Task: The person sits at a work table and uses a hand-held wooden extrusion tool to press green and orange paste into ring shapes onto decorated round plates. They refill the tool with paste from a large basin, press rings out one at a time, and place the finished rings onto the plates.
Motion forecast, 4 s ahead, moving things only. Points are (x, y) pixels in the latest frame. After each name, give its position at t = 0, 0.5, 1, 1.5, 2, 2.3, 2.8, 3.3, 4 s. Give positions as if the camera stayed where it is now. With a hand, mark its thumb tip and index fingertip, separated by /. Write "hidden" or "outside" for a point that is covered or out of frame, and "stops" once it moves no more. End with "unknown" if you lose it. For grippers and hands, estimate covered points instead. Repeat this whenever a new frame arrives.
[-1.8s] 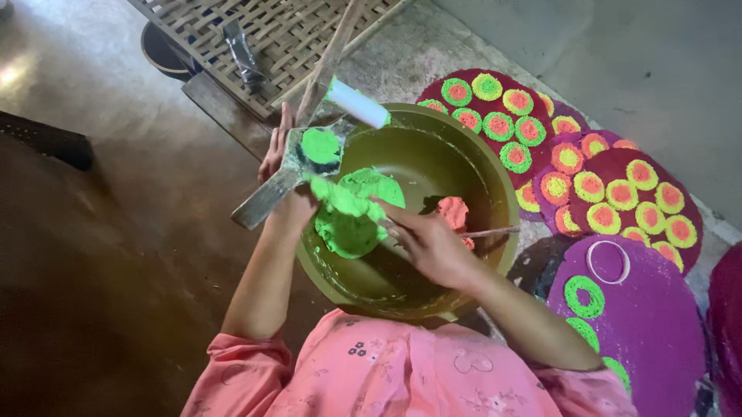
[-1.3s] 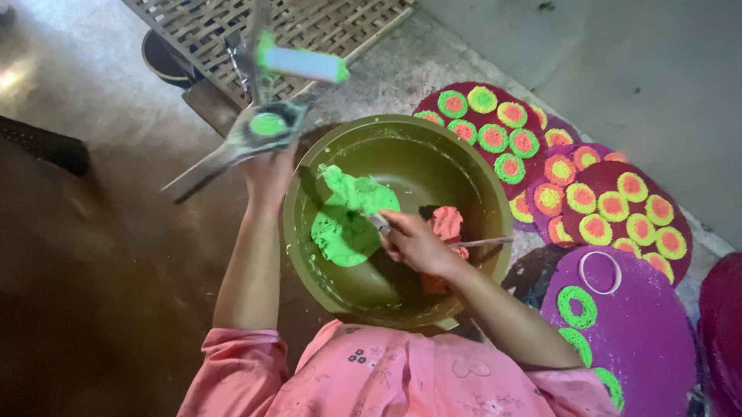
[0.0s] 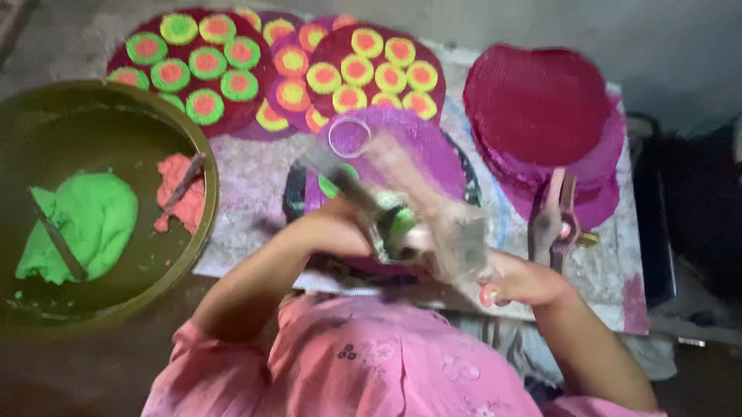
wooden dough press with brass barrel and green residue: (412, 232) (522, 238) (491, 217) (412, 212) (375, 191) (346, 171) (357, 168) (351, 185) (471, 187)
thin white guide ring: (349, 137) (349, 137) (335, 194) (327, 197) (327, 197) (327, 197) (327, 197) (331, 191) (337, 185)
left hand: (400, 256)/(418, 225) (321, 152)/(326, 132) (336, 244)/(333, 205) (343, 189)/(336, 150) (290, 138)/(305, 110) (260, 106)/(270, 104) (271, 100)/(293, 100) (274, 120)/(285, 121) (342, 219)/(340, 155)
right hand: (477, 299)/(443, 233) (507, 316)/(491, 249) (475, 283)/(460, 235) (438, 265)/(413, 243) (433, 197)/(417, 225) (387, 179)/(373, 216) (390, 181)/(397, 213) (389, 199)/(394, 236) (512, 213)/(445, 213)

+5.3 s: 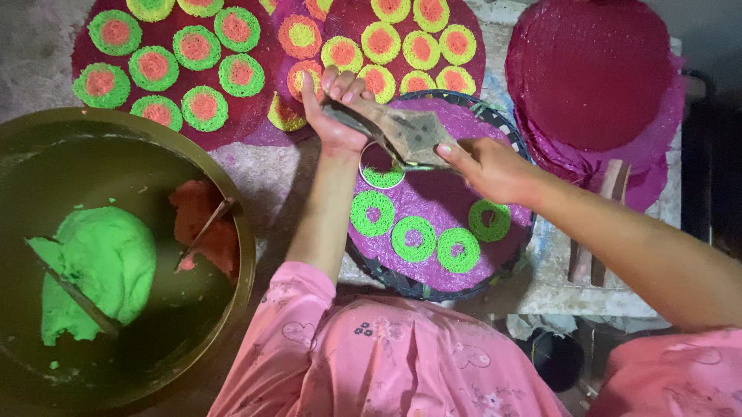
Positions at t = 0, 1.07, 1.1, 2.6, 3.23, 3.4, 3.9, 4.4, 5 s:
wooden dough press with brass barrel and green residue: (412, 139) (557, 166) (560, 168) (435, 184) (438, 181) (468, 168) (568, 192) (626, 234) (455, 403)
thin white guide ring: (381, 164) (383, 163) (384, 162) (428, 198) (428, 198) (428, 198) (419, 188) (477, 165) (466, 140)
left hand: (293, 54)/(324, 74) (397, 184)/(373, 120) (397, 183)/(371, 120) (355, 109)/(365, 131) (366, 103)/(373, 126) (393, 111)/(410, 115) (430, 213)/(426, 151) (518, 218)/(549, 126) (437, 357)/(435, 345)
right hand: (442, 149)/(462, 176) (583, 210)/(524, 210) (588, 215)/(527, 212) (465, 186)/(481, 215) (468, 184)/(469, 194) (508, 175)/(513, 191) (596, 232)/(542, 234) (618, 274)/(580, 261) outside/(514, 359)

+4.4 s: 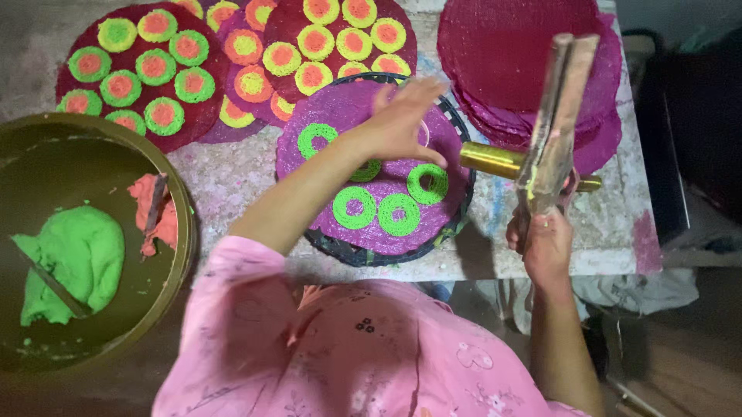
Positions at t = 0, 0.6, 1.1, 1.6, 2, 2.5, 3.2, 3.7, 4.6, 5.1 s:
wooden dough press with brass barrel and green residue: (545, 168) (358, 330) (18, 324) outside outside outside outside outside outside outside
flat wooden spatula for green dough: (54, 286) (54, 286) (54, 286) (54, 286) (3, 198) outside outside outside outside outside
thin white guide ring: (409, 132) (406, 114) stops
lump of green dough: (72, 264) (72, 264) (72, 264) (72, 264) (62, 253) (90, 236) (35, 245) (59, 253) stops
left hand: (445, 171)/(454, 77) (347, 293)/(354, 288) outside/(65, 318) outside outside outside outside outside outside outside
right hand: (539, 206)/(514, 206) (398, 327)/(398, 273) (189, 228)/(147, 206) (16, 261)/outside (42, 194)/outside (47, 197)/(56, 191) outside outside outside outside

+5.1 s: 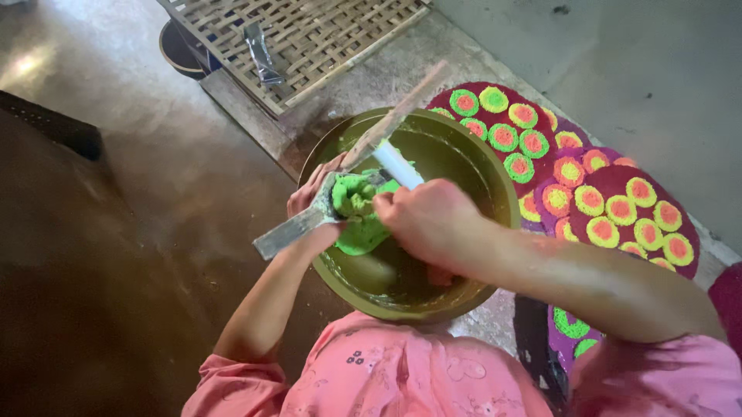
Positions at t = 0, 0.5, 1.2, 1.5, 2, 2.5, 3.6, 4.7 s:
wooden dough press with brass barrel and green residue: (348, 191) (313, 150) (291, 122) (428, 217) (509, 357) outside outside outside
flat wooden spatula for green dough: (369, 202) (357, 197) (359, 193) (360, 213) (363, 245) stops
thin white guide ring: (665, 347) (665, 347) (665, 347) (665, 347) (665, 347) (665, 347) (665, 347) (590, 376)
round black basket tray with purple mat: (586, 324) (586, 324) (586, 324) (586, 324) (586, 324) (586, 324) (640, 392) (605, 354)
left hand: (351, 200)/(343, 149) (329, 150)/(300, 117) (313, 148)/(304, 124) (413, 264)/(430, 228) (472, 361)/(480, 322) (603, 414)/(626, 390) (561, 298)/(567, 281) (592, 353)/(597, 348)
right hand: (402, 219)/(393, 196) (385, 222)/(375, 190) (384, 203)/(374, 174) (513, 179)/(488, 121) outside outside outside outside

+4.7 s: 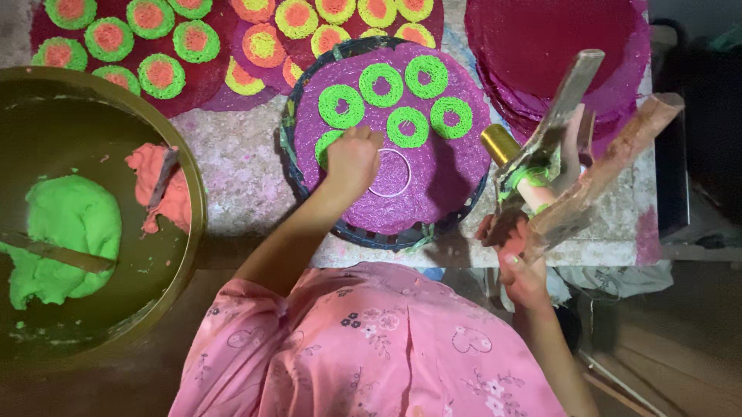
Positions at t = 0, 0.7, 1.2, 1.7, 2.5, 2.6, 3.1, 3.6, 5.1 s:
wooden dough press with brass barrel and green residue: (537, 191) (432, 196) (405, 149) (412, 141) (484, 165) (516, 170) (578, 222) (469, 224) (459, 202)
thin white guide ring: (387, 173) (384, 167) (384, 167) (384, 167) (384, 167) (384, 166) (422, 196) (421, 206) (421, 206)
left hand: (376, 152)/(375, 145) (327, 117)/(382, 81) (302, 72)/(318, 65) (310, 67)/(335, 59) (391, 138)/(384, 95) (388, 186)/(378, 119) (413, 225)/(420, 158) (394, 131)/(447, 119) (370, 118)/(409, 129)
right hand: (508, 258)/(496, 224) (479, 213)/(445, 223) (450, 154)/(445, 197) (449, 156)/(464, 193) (539, 184)/(495, 211) (572, 206)/(509, 206) (619, 274)/(554, 262) (510, 244)/(477, 264) (499, 214)/(509, 247)

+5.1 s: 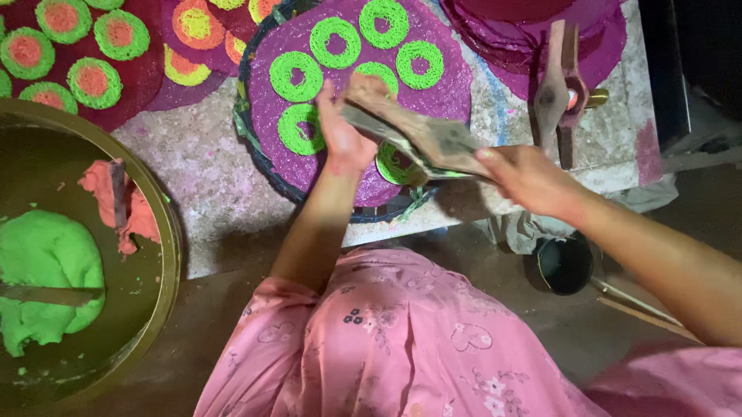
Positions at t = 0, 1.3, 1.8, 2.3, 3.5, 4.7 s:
wooden dough press with brass barrel and green residue: (438, 148) (565, 164) (384, 264) (174, 350) outside outside
flat wooden spatula for green dough: (49, 295) (49, 295) (49, 295) (49, 295) outside outside
thin white guide ring: (399, 162) (426, 117) (413, 81) stops
lump of green dough: (50, 278) (50, 278) (50, 278) (50, 278) outside outside
left hand: (323, 74)/(368, 77) (412, 147)/(406, 128) (393, 268)/(405, 230) (152, 335)/(154, 305) outside outside
right hand: (483, 152)/(499, 185) (600, 210)/(541, 210) (443, 260)/(435, 183) (209, 334)/(236, 297) (36, 248)/(16, 249) outside

